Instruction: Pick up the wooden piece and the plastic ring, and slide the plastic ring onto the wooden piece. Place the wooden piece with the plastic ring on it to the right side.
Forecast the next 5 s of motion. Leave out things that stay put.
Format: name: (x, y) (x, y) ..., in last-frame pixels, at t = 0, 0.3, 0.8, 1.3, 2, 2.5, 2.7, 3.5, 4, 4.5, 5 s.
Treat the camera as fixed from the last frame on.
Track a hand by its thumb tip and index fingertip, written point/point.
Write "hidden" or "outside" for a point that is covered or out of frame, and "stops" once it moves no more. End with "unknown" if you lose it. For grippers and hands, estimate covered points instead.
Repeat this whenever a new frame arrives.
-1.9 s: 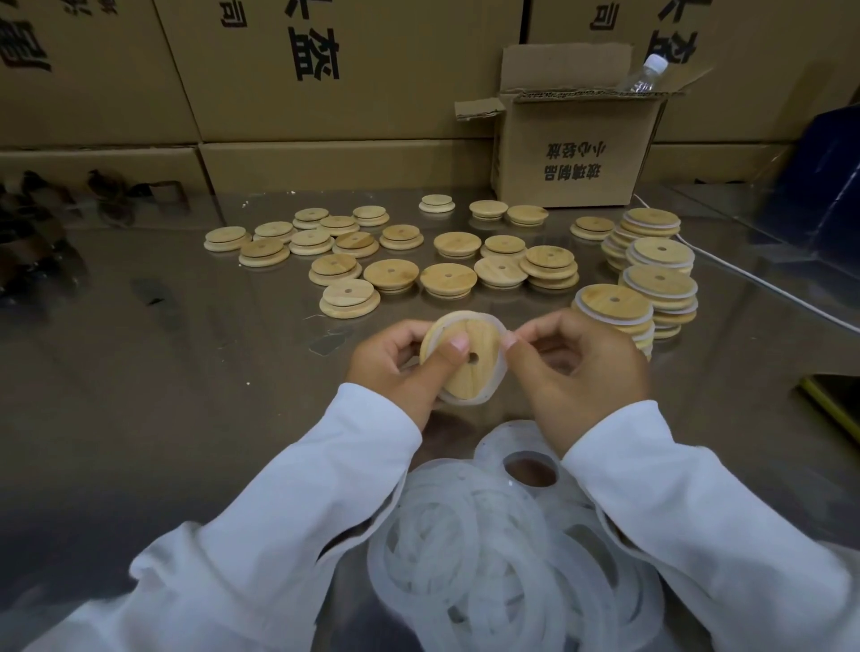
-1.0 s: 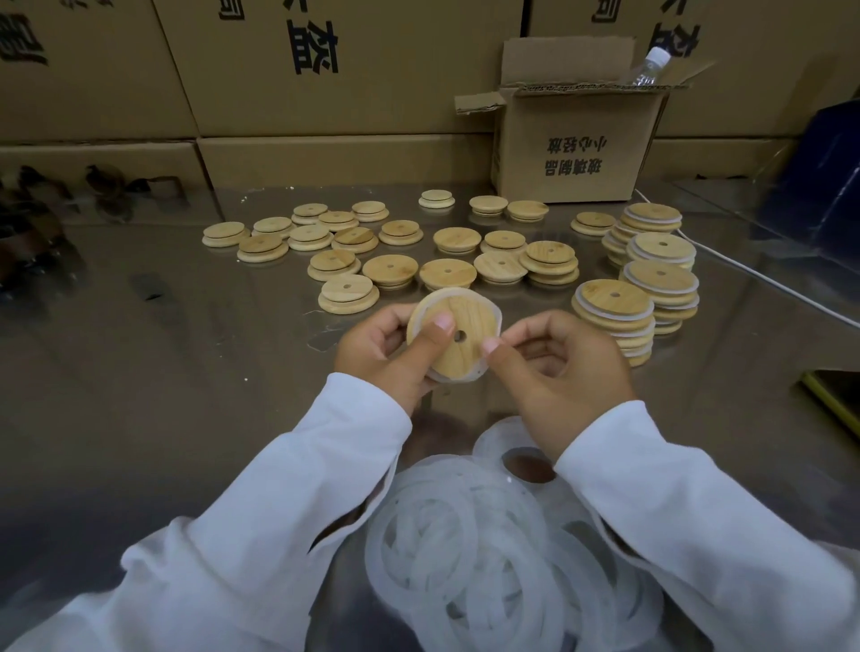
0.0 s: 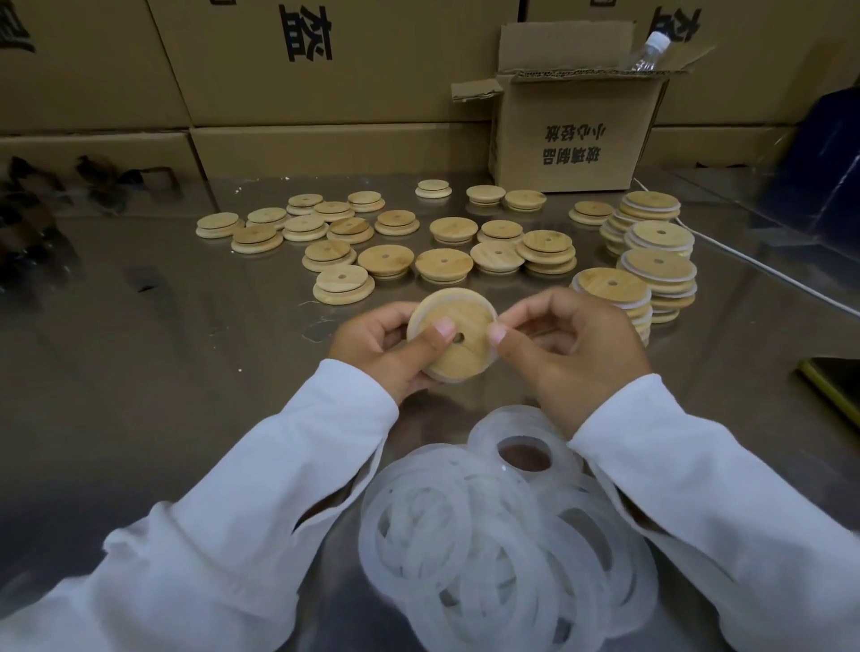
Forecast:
round wooden lid with hole: (454, 335) (454, 330) (454, 331) (452, 326) (455, 331) (462, 330) (454, 335) (468, 343) (581, 276) (671, 222) (671, 222)
translucent plastic ring: (454, 335) (456, 331) (457, 331) (455, 326) (458, 334) (464, 332) (454, 336) (468, 344) (581, 278) (671, 225) (671, 225)
left hand: (450, 324)/(454, 315) (448, 320)/(450, 312) (447, 321)/(450, 315) (442, 317)/(446, 305) (443, 320)/(452, 316) (450, 318)/(457, 312) (445, 323)/(452, 313) (463, 331)/(469, 314) (447, 310)/(456, 300) (444, 312)/(453, 304) (370, 276)/(373, 267)
right hand: (482, 324)/(491, 323) (491, 317)/(499, 333) (494, 317)/(499, 334) (492, 323)/(495, 334) (499, 324)/(498, 335) (505, 318)/(505, 328) (493, 325)/(492, 330) (492, 317)/(490, 323) unknown

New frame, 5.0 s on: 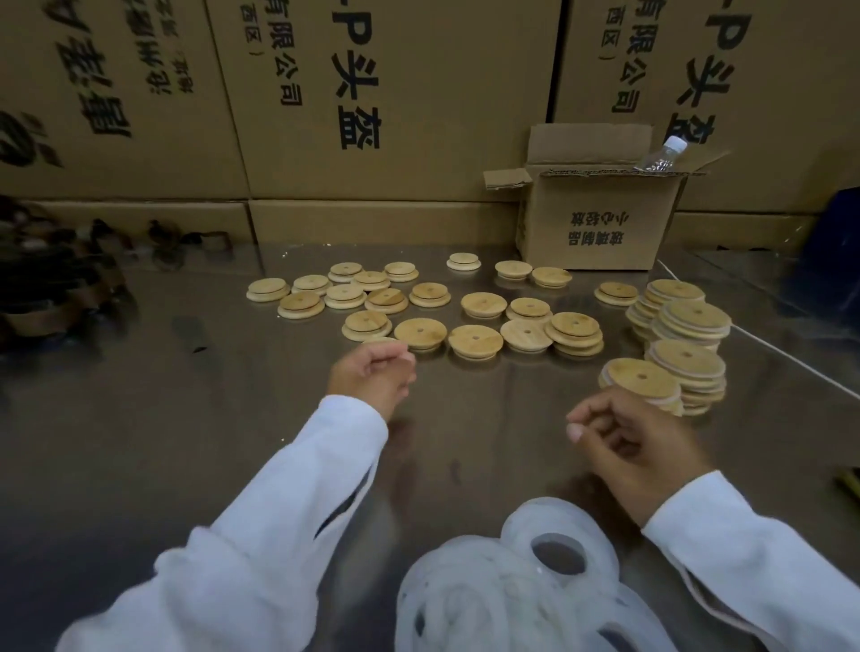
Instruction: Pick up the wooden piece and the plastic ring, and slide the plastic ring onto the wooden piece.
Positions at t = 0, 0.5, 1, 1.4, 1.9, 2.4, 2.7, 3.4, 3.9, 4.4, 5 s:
round wooden lid with hole: (383, 354) (384, 353) (533, 380) (519, 442) (489, 426) (485, 428) (497, 442) (527, 456) (532, 459) (533, 457) (531, 445)
translucent plastic ring: hidden hidden (560, 549) (560, 549) (560, 549) (559, 544) (548, 459) (525, 453) (531, 457) (535, 452) (536, 442)
left hand: (410, 356)/(413, 347) (396, 354)/(369, 335) (548, 418)/(529, 333) (539, 425)/(519, 423) (486, 401)/(488, 410) (483, 398)/(494, 400) (498, 411)/(513, 411) (519, 426)/(538, 413) (521, 415)/(549, 408) (523, 418)/(536, 426) (515, 409)/(532, 407)
right hand: (567, 431)/(564, 429) (566, 430)/(566, 427) (578, 397)/(552, 394) (543, 460)/(527, 437) (532, 523)/(544, 513) (531, 509)/(542, 504) (562, 431)/(574, 427) (548, 425)/(554, 430) (542, 427)/(550, 423) (555, 417)/(562, 424) (559, 416)/(563, 419)

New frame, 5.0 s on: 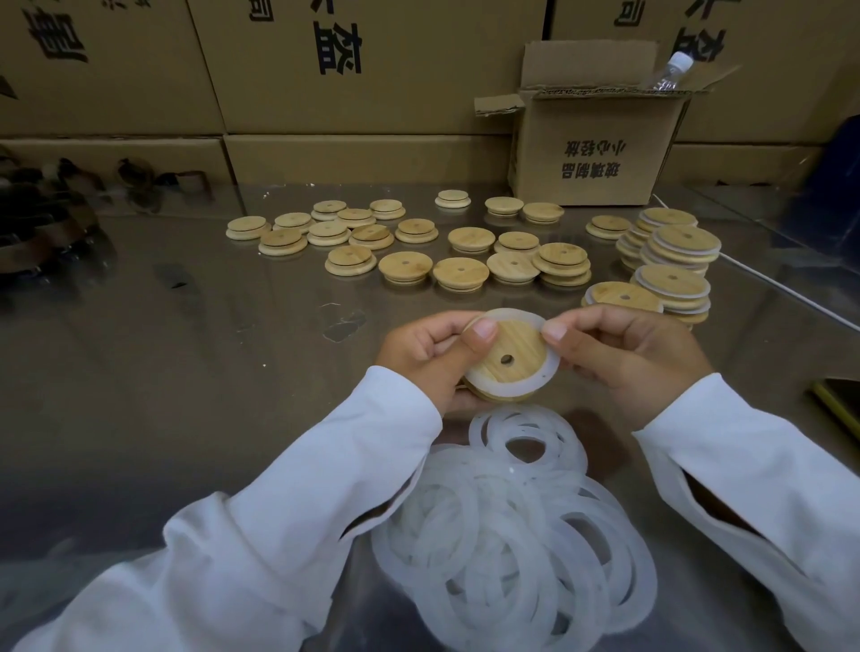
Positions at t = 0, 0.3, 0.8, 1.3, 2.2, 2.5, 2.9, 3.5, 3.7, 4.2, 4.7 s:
round wooden lid with hole: (508, 358) (502, 351) (505, 351) (513, 360) (500, 371) (502, 363) (501, 359) (489, 350) (506, 355) (509, 343) (499, 336)
translucent plastic ring: (512, 352) (506, 349) (509, 348) (512, 357) (502, 372) (504, 363) (505, 360) (493, 350) (510, 355) (516, 344) (503, 339)
left hand: (492, 323)/(510, 322) (484, 319)/(503, 315) (488, 318)/(500, 312) (507, 360)/(503, 320) (496, 348)/(499, 340) (491, 338)/(494, 333) (490, 336)/(491, 327) (481, 326)/(475, 322) (497, 341)/(485, 334) (499, 333)/(493, 322) (482, 329)/(475, 319)
right hand: (537, 328)/(539, 328) (533, 331)/(537, 334) (533, 332)/(539, 333) (539, 331)/(545, 339) (521, 347)/(533, 342) (532, 336)/(541, 347) (539, 337)/(544, 349) (521, 342)/(541, 329) (535, 339)/(539, 345) (550, 328)/(547, 338) (529, 337)/(536, 338)

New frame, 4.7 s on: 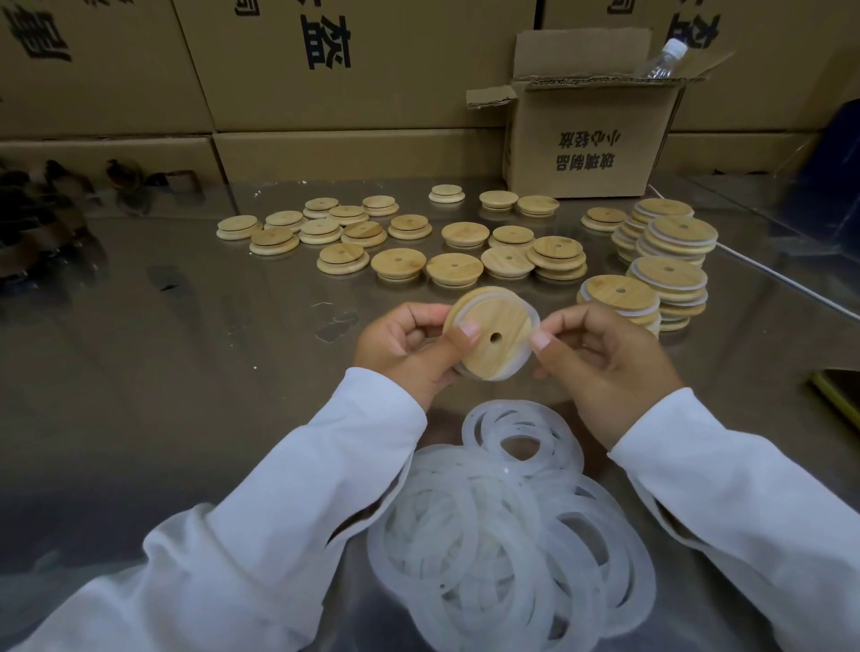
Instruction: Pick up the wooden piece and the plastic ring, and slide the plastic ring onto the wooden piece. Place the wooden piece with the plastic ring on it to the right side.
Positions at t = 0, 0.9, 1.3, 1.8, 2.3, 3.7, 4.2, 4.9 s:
round wooden lid with hole: (492, 333) (496, 362) (483, 347) (486, 344) (484, 349) (622, 266) (672, 257) (679, 256)
translucent plastic ring: (496, 336) (497, 364) (486, 350) (487, 346) (488, 351) (622, 267) (672, 260) (679, 259)
left hand: (474, 327)/(467, 316) (486, 334)/(488, 326) (478, 328)/(487, 309) (472, 324)/(472, 312) (467, 325)/(470, 317) (472, 319)/(480, 312) (471, 326)/(482, 318) (468, 271)/(447, 241)
right hand: (523, 333)/(530, 334) (525, 343)/(530, 352) (528, 341)/(531, 353) (508, 355)/(524, 345) (520, 355)/(523, 360) (656, 258)/(648, 266) (688, 256)/(675, 267) (551, 323)/(547, 314)

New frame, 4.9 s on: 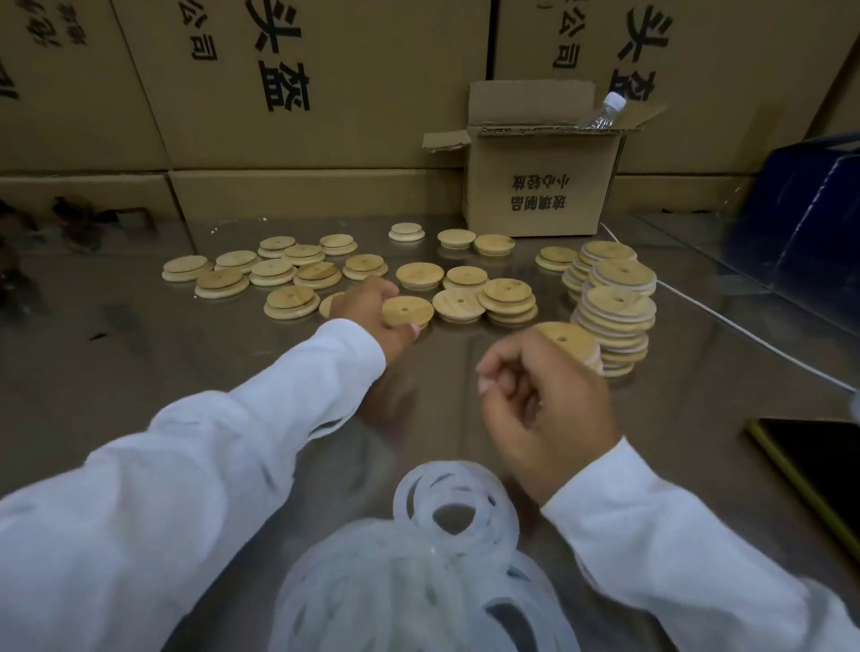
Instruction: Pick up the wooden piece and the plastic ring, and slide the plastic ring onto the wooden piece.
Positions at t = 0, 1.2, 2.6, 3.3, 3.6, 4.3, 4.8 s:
round wooden lid with hole: (406, 313) (364, 393) (424, 433) (413, 426) (417, 429) (417, 422) (399, 411)
translucent plastic ring: (457, 501) (452, 508) (427, 426) (412, 424) (412, 426) (414, 419) (406, 405)
left hand: (415, 317)/(395, 286) (368, 364)/(399, 365) (417, 389)/(436, 399) (414, 397)/(434, 395) (413, 395)/(436, 391) (410, 389)/(436, 390) (393, 369)/(409, 371)
right hand: (485, 381)/(477, 374) (429, 462)/(425, 449) (450, 388)/(454, 386) (441, 382)/(432, 384) (444, 381)/(438, 386) (455, 373)/(454, 389) (453, 370)/(456, 386)

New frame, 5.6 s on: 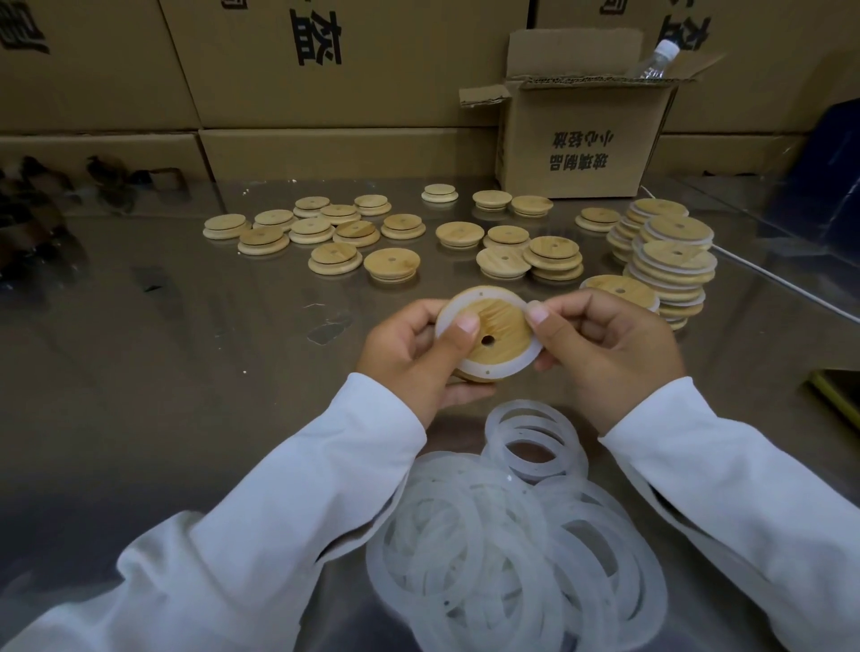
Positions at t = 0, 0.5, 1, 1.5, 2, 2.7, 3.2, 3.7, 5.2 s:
round wooden lid with hole: (486, 336) (482, 335) (486, 375) (481, 363) (478, 356) (482, 351) (481, 361) (471, 340) (478, 360)
translucent plastic ring: (489, 332) (483, 328) (484, 370) (481, 360) (481, 356) (484, 350) (485, 361) (473, 343) (480, 360)
left hand: (474, 316)/(482, 315) (473, 319)/(474, 311) (489, 349)/(493, 340) (484, 344)/(484, 327) (472, 340)/(476, 329) (474, 338)/(478, 320) (493, 356)/(485, 329) (473, 328)/(476, 310) (473, 346)/(476, 334)
right hand: (521, 307)/(521, 314) (506, 327)/(519, 329) (501, 340)/(515, 343) (508, 326)/(513, 335) (512, 325)/(514, 334) (514, 325)/(521, 328) (514, 333)/(522, 341) (508, 322)/(513, 329) (517, 335)/(523, 342)

